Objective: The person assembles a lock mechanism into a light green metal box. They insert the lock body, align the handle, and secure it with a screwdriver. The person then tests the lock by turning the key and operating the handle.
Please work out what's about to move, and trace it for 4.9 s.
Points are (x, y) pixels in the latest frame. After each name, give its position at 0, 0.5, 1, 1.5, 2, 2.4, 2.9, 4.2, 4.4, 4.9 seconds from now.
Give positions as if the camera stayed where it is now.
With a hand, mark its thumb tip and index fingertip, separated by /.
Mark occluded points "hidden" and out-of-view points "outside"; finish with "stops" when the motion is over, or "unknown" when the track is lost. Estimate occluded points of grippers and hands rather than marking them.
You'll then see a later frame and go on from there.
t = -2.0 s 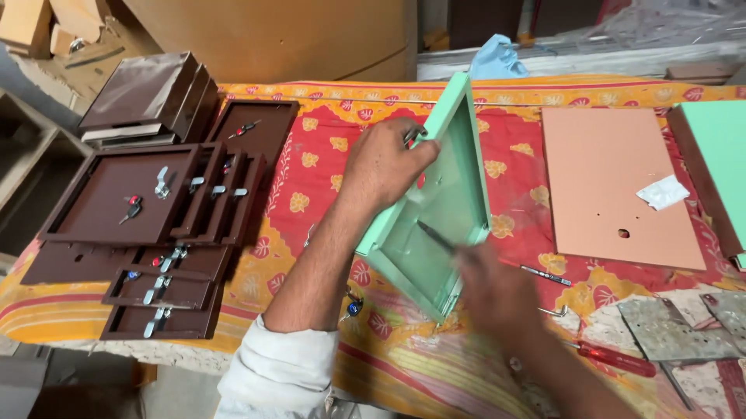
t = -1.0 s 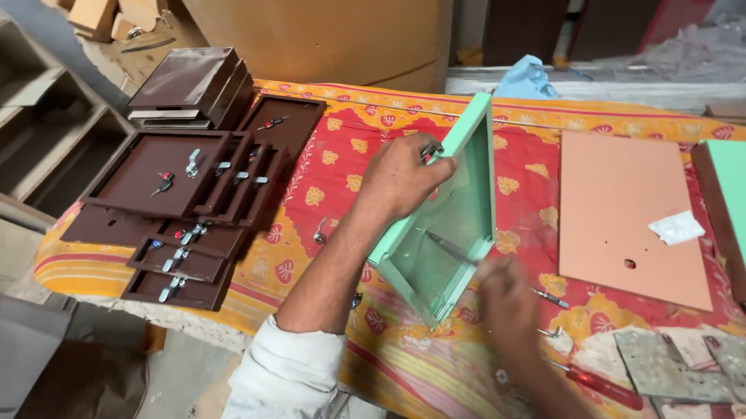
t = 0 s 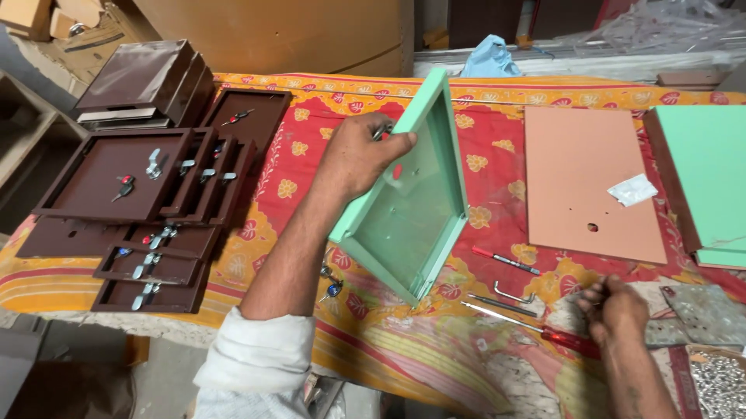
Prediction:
light green metal door panel: (408, 192) (408, 192) (403, 197) (407, 196) (460, 206) (518, 236) (533, 250) (546, 255) (538, 252) (502, 236)
chrome U-shaped handle: (384, 130) (387, 131) (392, 136) (399, 137) (443, 181) (471, 210) (489, 223) (504, 230) (503, 231) (480, 216)
small silver screw: hidden hidden (426, 177) (430, 174) (463, 187) (491, 199) (527, 213) (545, 218) (537, 215) hidden
left hand: (409, 142)/(393, 142) (414, 139)/(396, 140) (419, 141)/(401, 144) (425, 144)/(406, 144) (445, 150)/(452, 146) (473, 190)/(472, 202) (502, 204)/(508, 214) (517, 204)/(507, 209) (517, 204)/(507, 209) (492, 175)/(511, 182)
right hand: (595, 282)/(581, 283) (460, 194)/(456, 196) (438, 175)/(432, 175) (439, 177)/(434, 175) (473, 195)/(468, 192) (539, 214)/(524, 211) (552, 213)/(536, 211) (544, 252)/(530, 249) (534, 204)/(517, 204) (524, 195)/(508, 195)

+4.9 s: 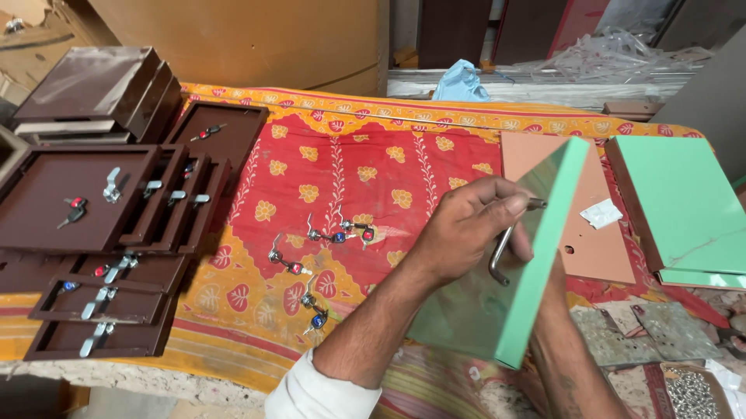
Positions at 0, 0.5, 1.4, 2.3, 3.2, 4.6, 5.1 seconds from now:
light green metal door panel: (513, 262) (466, 242) (453, 236) (473, 233) (538, 241) (481, 236) (469, 237)
chrome U-shaped handle: (501, 244) (495, 239) (485, 223) hidden (713, 315) (711, 323) (711, 323)
chrome U-shaped handle: hidden hidden hidden (498, 323) (498, 323) (498, 323) (557, 313)
left hand: (516, 206)/(530, 212) (525, 199)/(535, 208) (477, 178)/(491, 184) (459, 193)/(467, 187) (516, 209)/(509, 204) (481, 205)/(485, 194) (494, 220)/(500, 210)
right hand: (528, 220)/(509, 220) (502, 234)/(490, 236) (477, 241)/(457, 253) (628, 340)/(624, 339) (706, 318)/(712, 318) (528, 330)/(528, 324) (573, 316)/(560, 328)

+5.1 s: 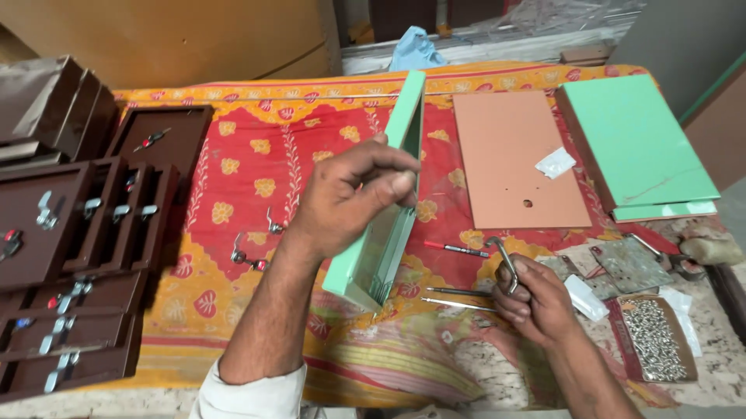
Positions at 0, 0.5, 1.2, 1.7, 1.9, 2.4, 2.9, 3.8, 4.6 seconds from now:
light green metal door panel: (382, 204) (449, 204) (437, 204) (447, 209) (427, 213) (380, 222) (362, 213) (438, 224) (484, 243)
chrome U-shaped handle: (507, 263) (496, 271) (479, 265) (479, 261) (452, 247) (399, 223) (361, 218) (411, 232) (450, 232)
small silver screw: hidden hidden hidden hidden hidden hidden (398, 203) hidden (472, 212)
left hand: (402, 182)/(411, 170) (512, 257)/(516, 233) (505, 249)/(496, 236) (504, 241)/(500, 235) (480, 221)/(478, 220) (413, 193)/(403, 207) (370, 187)/(363, 205) (409, 200)/(418, 213) (455, 204)/(462, 214)
right hand: (518, 264)/(507, 278) (507, 263)/(492, 287) (496, 275)/(476, 299) (519, 248)/(487, 274) (505, 257)/(493, 260) (476, 257)/(468, 261) (407, 202)/(401, 197) (436, 195)/(424, 183) (453, 180)/(426, 178)

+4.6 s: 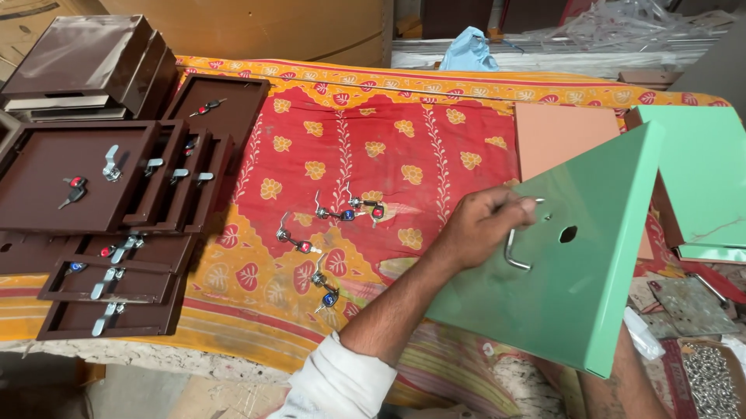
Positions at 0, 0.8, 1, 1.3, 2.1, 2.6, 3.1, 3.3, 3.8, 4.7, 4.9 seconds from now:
light green metal door panel: (557, 250) (435, 196) (426, 192) (427, 191) (470, 188) (554, 251) (557, 242) (551, 242) (544, 234) (534, 228) (533, 228)
chrome U-shaped handle: (511, 236) (414, 192) (400, 184) (400, 185) (479, 221) (498, 242) (512, 236) (510, 239) (500, 236) (490, 232) (488, 231)
small silver screw: (547, 218) (487, 222) (482, 220) (480, 212) hidden hidden (546, 213) (544, 214) (538, 208) hidden hidden
left hand: (529, 208)/(531, 219) (438, 154)/(432, 175) (420, 145)/(408, 167) (420, 144)/(405, 167) (498, 181)/(489, 203) (516, 211)/(505, 230) (537, 207)/(520, 228) (535, 206)/(520, 223) (525, 202)/(513, 215) (513, 197)/(503, 216) (510, 196)/(502, 214)
right hand: (532, 183)/(500, 179) (497, 230)/(492, 215) (493, 226)/(487, 214) (490, 216)/(482, 206) (484, 184)/(469, 172) unknown

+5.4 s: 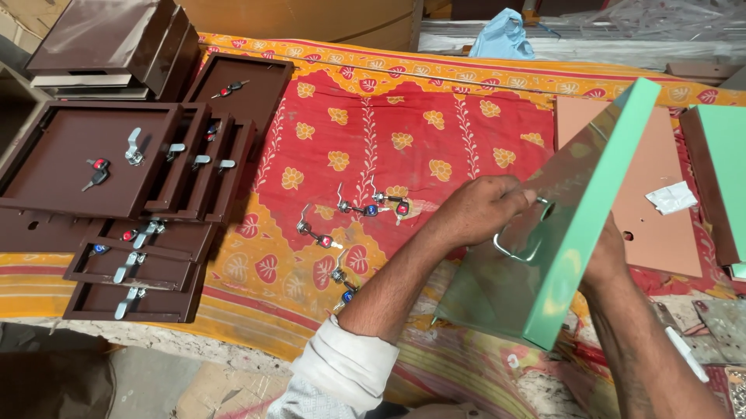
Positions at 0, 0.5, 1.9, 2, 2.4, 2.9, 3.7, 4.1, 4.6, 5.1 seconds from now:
light green metal door panel: (557, 227) (554, 221) (518, 208) (518, 208) (474, 204) (422, 189) (420, 190) (424, 190) (433, 188) (442, 191)
chrome U-shaped handle: (502, 230) (498, 229) (480, 229) (479, 228) hidden hidden hidden hidden hidden hidden
small silver screw: hidden hidden hidden hidden (487, 182) (432, 159) (429, 158) (433, 159) (441, 156) (453, 164)
small silver screw: hidden hidden hidden hidden hidden (441, 217) (425, 207) (420, 201) (428, 202) (428, 206)
left hand: (531, 195)/(520, 209) (525, 192)/(509, 213) (511, 189)/(499, 213) (510, 189)/(499, 212) (466, 187)/(464, 197) (371, 196)/(378, 193) (372, 190)/(376, 184) (379, 190)/(381, 183) (387, 191)/(389, 183) (397, 188)/(400, 178)
right hand: (559, 218)/(552, 210) (554, 214)/(544, 225) (535, 203)/(518, 201) (537, 208)/(524, 197) (541, 221)/(533, 220) (446, 221)/(437, 220) (428, 209)/(424, 202) (428, 205)/(424, 201) (436, 205)/(431, 199) (446, 211)/(444, 204)

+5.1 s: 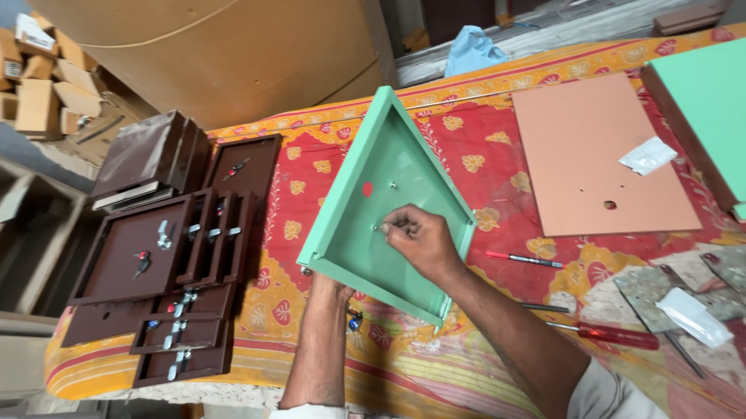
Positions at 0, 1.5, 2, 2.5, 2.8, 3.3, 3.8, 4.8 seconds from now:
light green metal door panel: (390, 212) (384, 213) (382, 213) (387, 220) (382, 222) (383, 226) (385, 219) (418, 247)
dark pointed metal rod tool: (542, 307) (412, 230) (407, 227) (401, 250) (402, 254) (406, 250) (413, 262) (436, 296)
left hand: (347, 219)/(354, 209) (358, 183)/(367, 196) (367, 192)/(371, 204) (374, 205)/(373, 213) (371, 210)/(369, 219) (380, 216)/(377, 228) (385, 225)/(383, 233) (419, 263)/(411, 261)
right hand: (393, 228)/(391, 222) (440, 232)/(437, 231) (417, 235)/(418, 224) (410, 259)/(405, 270) (411, 257)/(405, 263) (416, 255)/(425, 245) (422, 262)/(430, 272) (436, 297)/(444, 290)

